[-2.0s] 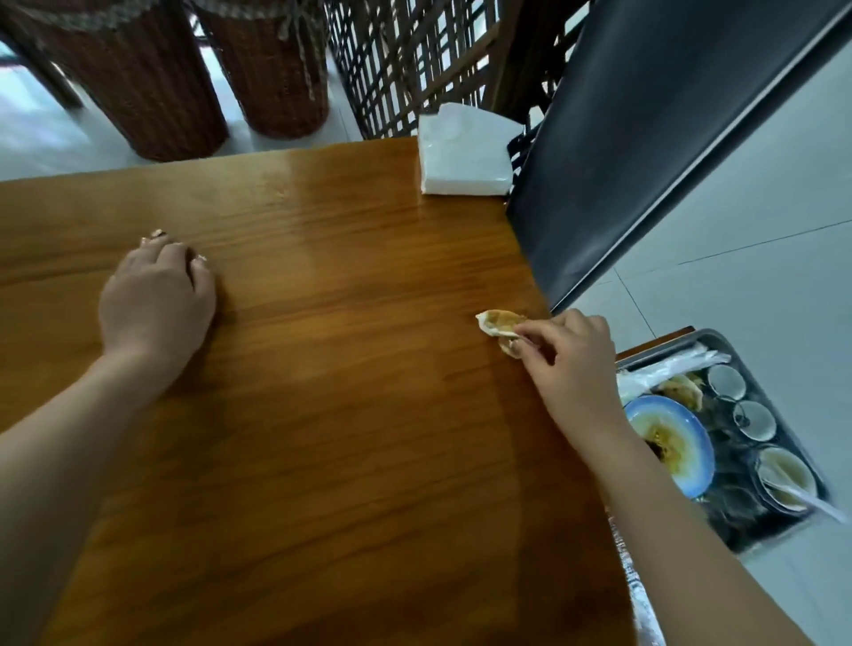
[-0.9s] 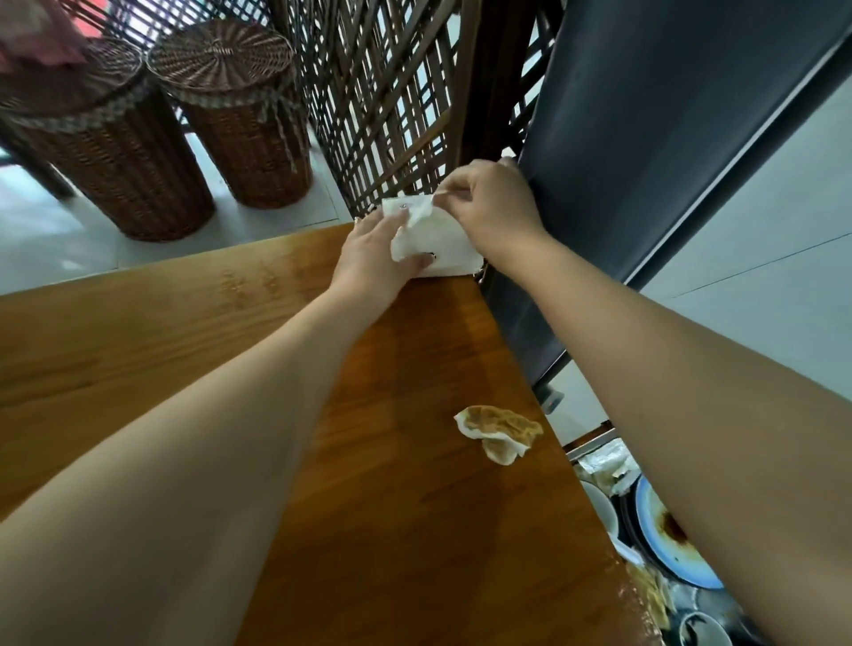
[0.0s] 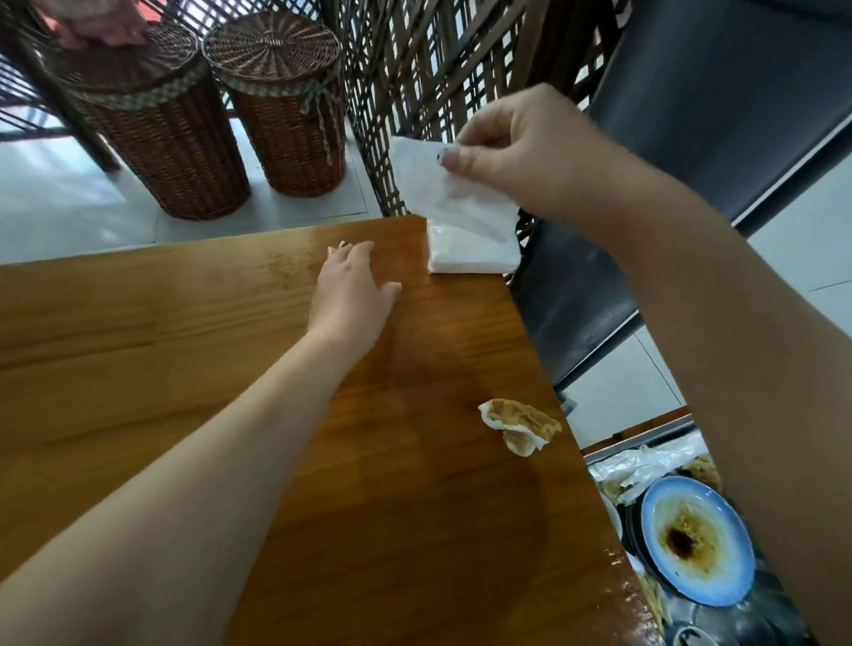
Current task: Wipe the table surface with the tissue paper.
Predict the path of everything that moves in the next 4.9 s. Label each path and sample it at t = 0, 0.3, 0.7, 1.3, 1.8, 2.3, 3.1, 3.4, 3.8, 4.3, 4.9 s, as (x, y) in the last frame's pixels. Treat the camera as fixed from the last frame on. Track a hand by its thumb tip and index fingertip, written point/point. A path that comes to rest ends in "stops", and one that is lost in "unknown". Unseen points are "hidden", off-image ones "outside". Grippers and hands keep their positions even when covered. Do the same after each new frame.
white tissue sheet: (450, 189) (367, 357) (374, 397) (361, 394) (325, 327) (303, 304) (278, 290) (271, 258) (228, 259) (254, 307) (160, 435)
left hand: (395, 277)/(362, 232) (276, 359)/(250, 318) (217, 404)/(190, 366) (220, 406)/(196, 373) (176, 339)/(148, 311) (155, 332)/(135, 305) (153, 331)/(134, 305) (152, 332)/(133, 305) (155, 331)/(134, 304) (147, 336)/(134, 311) outside
right hand: (436, 150)/(442, 166) (350, 329)/(355, 338) (377, 352)/(389, 340) (363, 406)/(367, 360) (333, 325)/(340, 320) (313, 316)/(308, 302) (292, 295)/(284, 285) (278, 261)/(276, 253) (234, 252)/(234, 255) (261, 294)/(260, 285) (162, 414)/(162, 399)

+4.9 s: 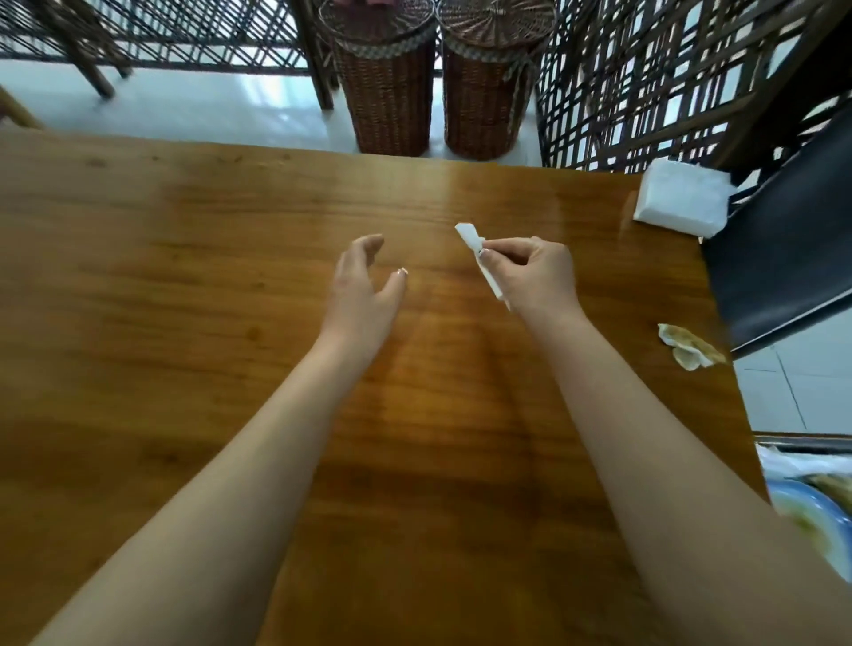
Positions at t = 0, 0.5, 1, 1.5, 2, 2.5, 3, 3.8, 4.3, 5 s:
white tissue sheet: (479, 256) (402, 319) outside outside outside (76, 585) (137, 512) (177, 435) (146, 522) outside
left hand: (399, 265)/(381, 231) (198, 388)/(160, 325) unknown
right hand: (484, 244)/(478, 238) (402, 296)/(395, 279) outside/(6, 425) outside outside (73, 596)/(97, 561) (148, 536)/(139, 514) (178, 444)/(190, 431) (149, 527)/(159, 510) outside

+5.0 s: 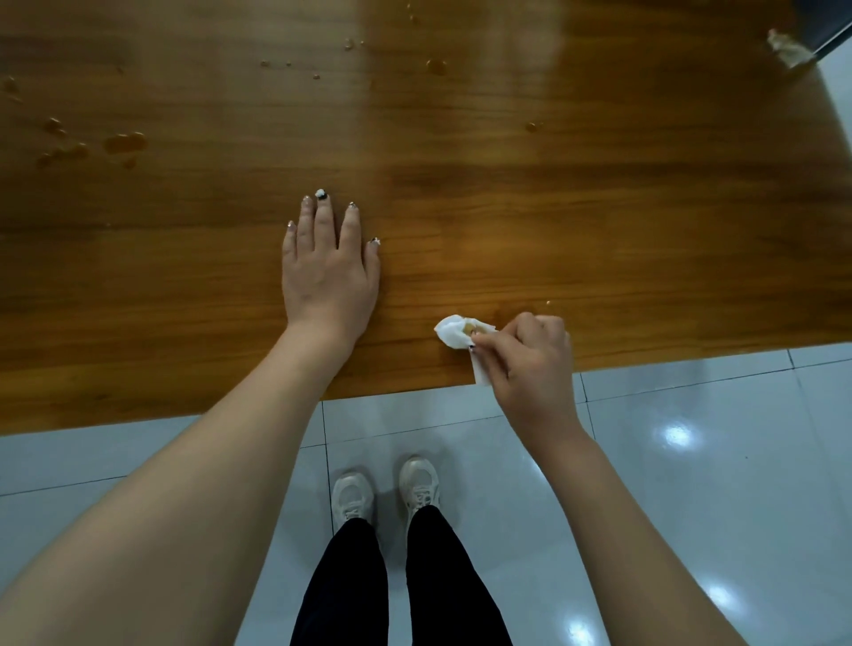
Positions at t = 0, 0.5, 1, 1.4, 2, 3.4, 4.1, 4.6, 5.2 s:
white tissue sheet: (466, 337) (483, 314) (519, 291) (539, 277) (542, 284) (399, 138) (288, 66) (275, 80) (277, 82)
left hand: (372, 236)/(344, 197) (420, 256)/(383, 216) (419, 257)/(382, 216) (418, 257)/(381, 215) (420, 259)/(383, 217) (358, 198)/(341, 179) (230, 51)/(219, 28) stops
right hand: (479, 338)/(477, 336) (499, 315)/(505, 319) (537, 298)/(537, 298) (550, 284)/(555, 284) (549, 299)/(554, 286) (411, 147)/(407, 137) (276, 78)/(275, 37) (279, 88)/(287, 85) (288, 92)/(279, 81)

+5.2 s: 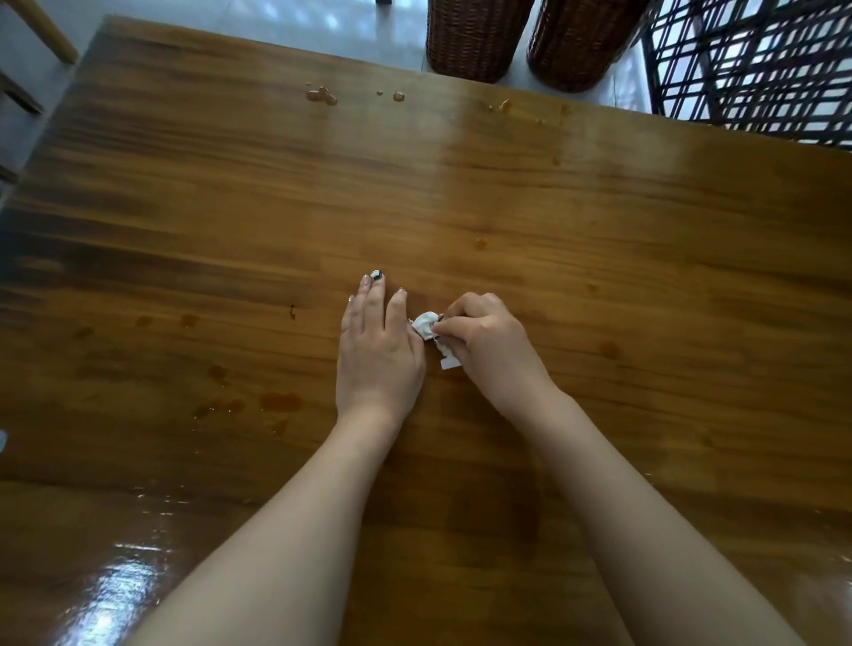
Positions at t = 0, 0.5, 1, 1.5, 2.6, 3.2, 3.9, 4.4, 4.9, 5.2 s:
white tissue sheet: (437, 334) (447, 341) (472, 237) (487, 232) (513, 366) (564, 359) (564, 277) (573, 250) (594, 314) (604, 374)
left hand: (405, 315)/(396, 278) (419, 315)/(402, 266) (430, 313)/(409, 266) (434, 316)/(410, 269) (434, 317)/(414, 274) (513, 310)/(450, 291) stops
right hand: (446, 345)/(440, 335) (457, 343)/(453, 342) (478, 229)/(472, 231) (494, 217)/(489, 218) (526, 367)/(523, 365) (571, 365)/(574, 355) (571, 292)/(574, 288) (587, 246)/(585, 251) (606, 318)/(609, 321) (613, 370)/(618, 375)

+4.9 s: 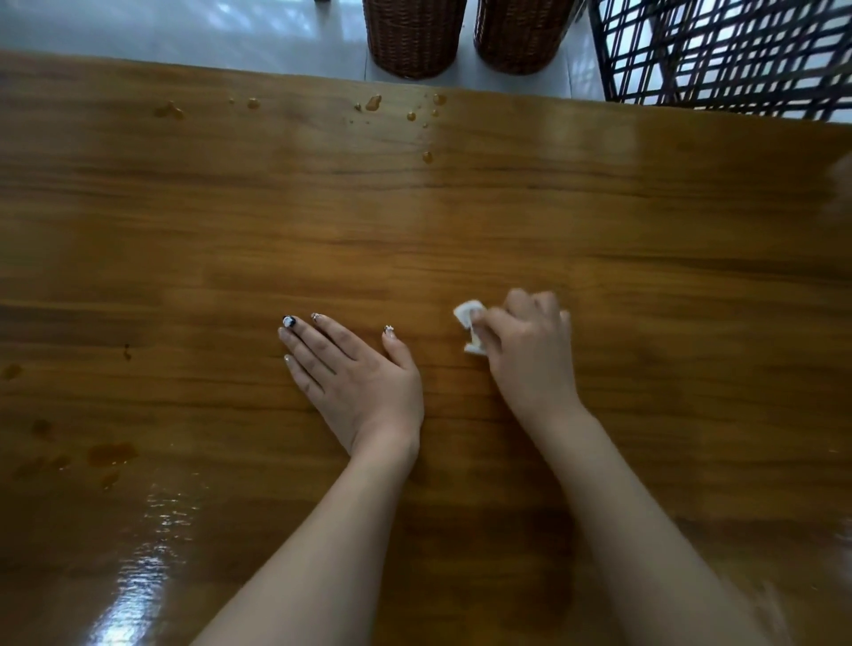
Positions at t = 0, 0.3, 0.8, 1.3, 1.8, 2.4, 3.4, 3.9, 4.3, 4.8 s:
white tissue sheet: (471, 325) (482, 390) (510, 453) (545, 470) (583, 485) (591, 447) (442, 203) (418, 164) (428, 98) (432, 119)
left hand: (382, 329)/(305, 312) (382, 329)/(305, 313) (380, 331)/(305, 316) (381, 333)/(306, 315) (380, 333)/(305, 316) (382, 332)/(307, 315) (336, 228)/(277, 203) (325, 172)/(270, 141) stops
right hand: (485, 328)/(487, 331) (493, 385)/(496, 391) (521, 462)/(519, 453) (553, 479)/(553, 462) (594, 493)/(591, 475) (601, 449)/(599, 435) (449, 187)/(449, 187) (420, 151)/(423, 154) (433, 77)/(436, 81) (437, 100)/(436, 102)

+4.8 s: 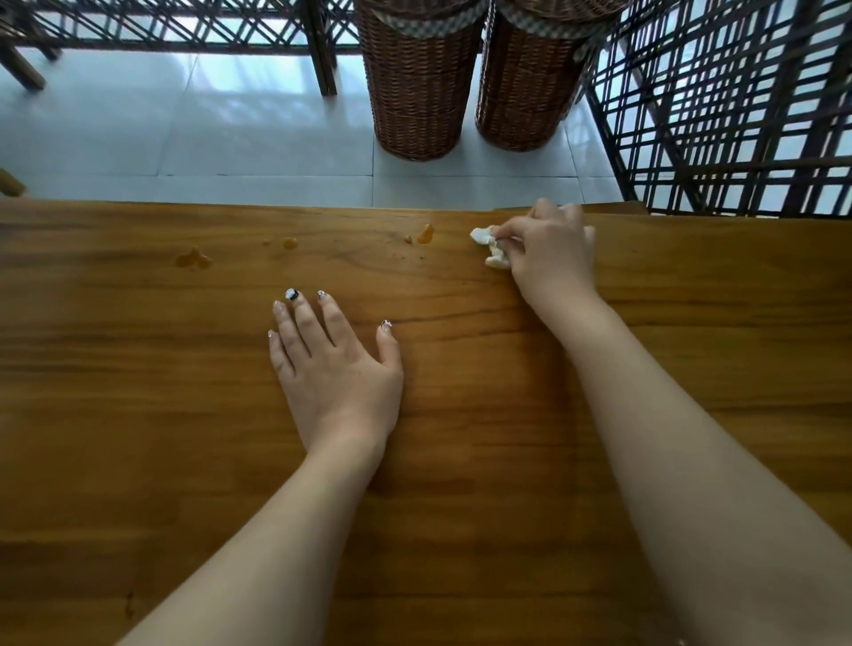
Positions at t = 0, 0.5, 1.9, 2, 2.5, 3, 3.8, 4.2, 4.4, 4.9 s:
white tissue sheet: (491, 245) (456, 243) (399, 241) (396, 264) (420, 230) (417, 229) (431, 280) (433, 353) (424, 401) outside
left hand: (379, 320)/(311, 285) (381, 319)/(313, 283) (381, 320)/(313, 286) (381, 321)/(313, 285) (381, 320)/(313, 285) (381, 321)/(313, 285) (367, 319)/(314, 292) (345, 376)/(321, 337) (326, 449)/(315, 403) outside
right hand: (498, 228)/(493, 226) (466, 225)/(459, 224) (411, 230)/(405, 232) (415, 265)/(411, 270) (435, 215)/(432, 213) (435, 211)/(431, 212) (435, 274)/(434, 272) (440, 347)/(441, 347) (430, 391)/(431, 396) outside

